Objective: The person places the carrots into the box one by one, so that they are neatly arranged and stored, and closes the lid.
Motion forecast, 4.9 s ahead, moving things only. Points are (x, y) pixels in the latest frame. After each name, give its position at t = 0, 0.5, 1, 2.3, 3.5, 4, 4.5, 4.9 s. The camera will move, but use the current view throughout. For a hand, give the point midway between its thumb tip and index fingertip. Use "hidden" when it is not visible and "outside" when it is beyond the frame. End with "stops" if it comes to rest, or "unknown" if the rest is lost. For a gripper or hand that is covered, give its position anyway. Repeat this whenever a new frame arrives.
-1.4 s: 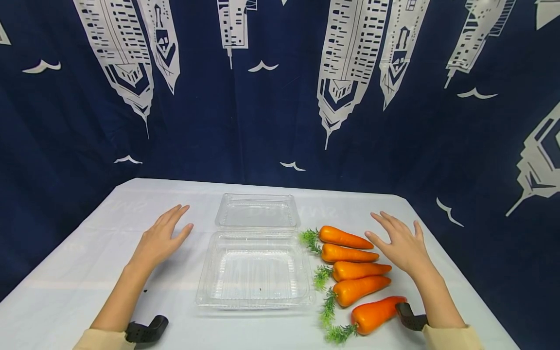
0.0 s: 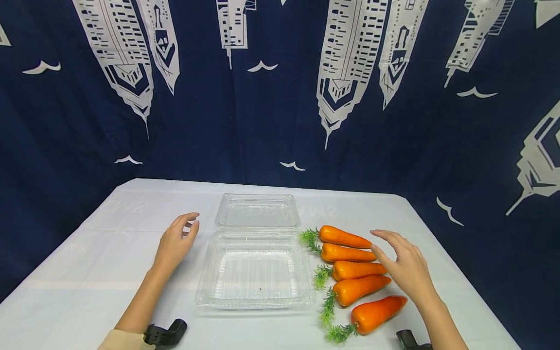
left hand: (205, 218) (202, 221) (204, 224) (219, 230) (224, 235) stops
right hand: (376, 239) (379, 248) (382, 261) (375, 296) (349, 242) (355, 253) unknown

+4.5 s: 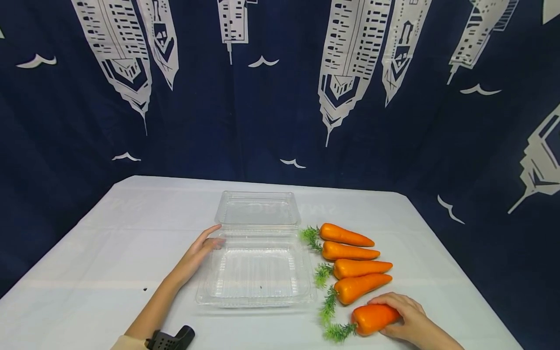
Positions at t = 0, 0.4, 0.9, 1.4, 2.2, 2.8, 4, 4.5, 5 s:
reddish-orange carrot with green leaves: (377, 315) (377, 317) (376, 315) (378, 310) (381, 301) (390, 292) (347, 261) (331, 256) (318, 245)
orange carrot with green leaves: (361, 287) (361, 287) (361, 287) (361, 287) (361, 287) (355, 296) (366, 307) stops

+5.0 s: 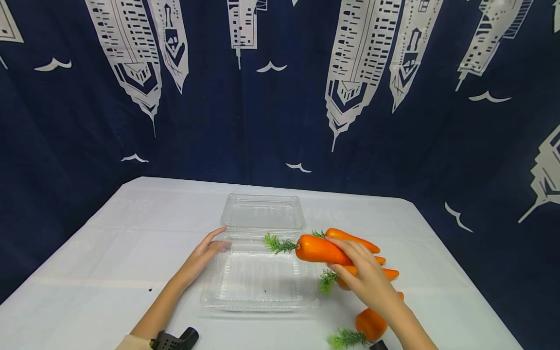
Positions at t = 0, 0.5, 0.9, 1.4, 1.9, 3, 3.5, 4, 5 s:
reddish-orange carrot with green leaves: (324, 251) (310, 245) (299, 240) (285, 237) (274, 239) (266, 252) stops
right hand: (333, 251) (319, 246) (307, 241) (292, 238) (281, 241) (275, 252) stops

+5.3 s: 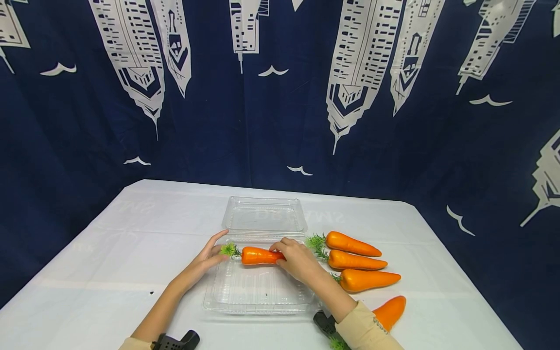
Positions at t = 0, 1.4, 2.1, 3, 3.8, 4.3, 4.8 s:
right hand: (279, 257) (285, 243) (302, 243) (328, 252) (356, 268) (373, 279) (385, 296)

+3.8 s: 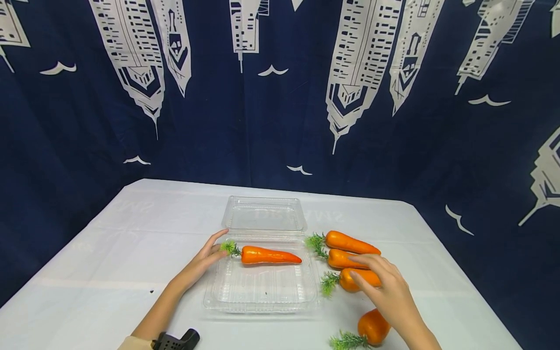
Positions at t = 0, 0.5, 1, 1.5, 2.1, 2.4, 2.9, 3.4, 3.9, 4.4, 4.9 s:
orange carrot with green leaves: (376, 324) (376, 324) (376, 324) (376, 324) (385, 323) (384, 324) (383, 325) (383, 320) (385, 315) (383, 310) (388, 305)
right hand: (356, 267) (372, 277) (384, 295) (393, 307) (391, 319) (393, 323) (392, 326) (389, 323) (390, 318) (392, 313) (397, 306)

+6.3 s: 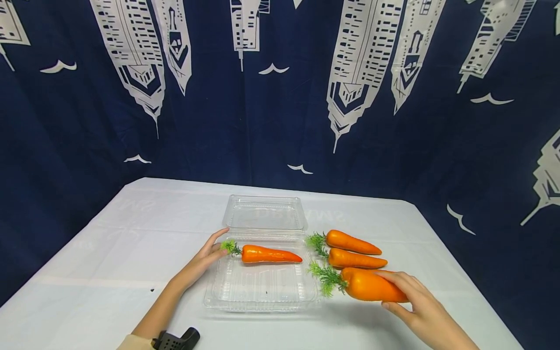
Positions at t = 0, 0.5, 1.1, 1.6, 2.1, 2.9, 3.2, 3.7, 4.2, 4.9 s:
orange carrot with green leaves: (377, 287) (366, 281) (362, 278) (350, 273) (344, 266) (326, 259) (318, 255) (299, 251) (285, 250) (276, 250)
right hand: (383, 289) (375, 283) (368, 279) (360, 275) (355, 269) (336, 261) (329, 259) (309, 254) (296, 252) (285, 252)

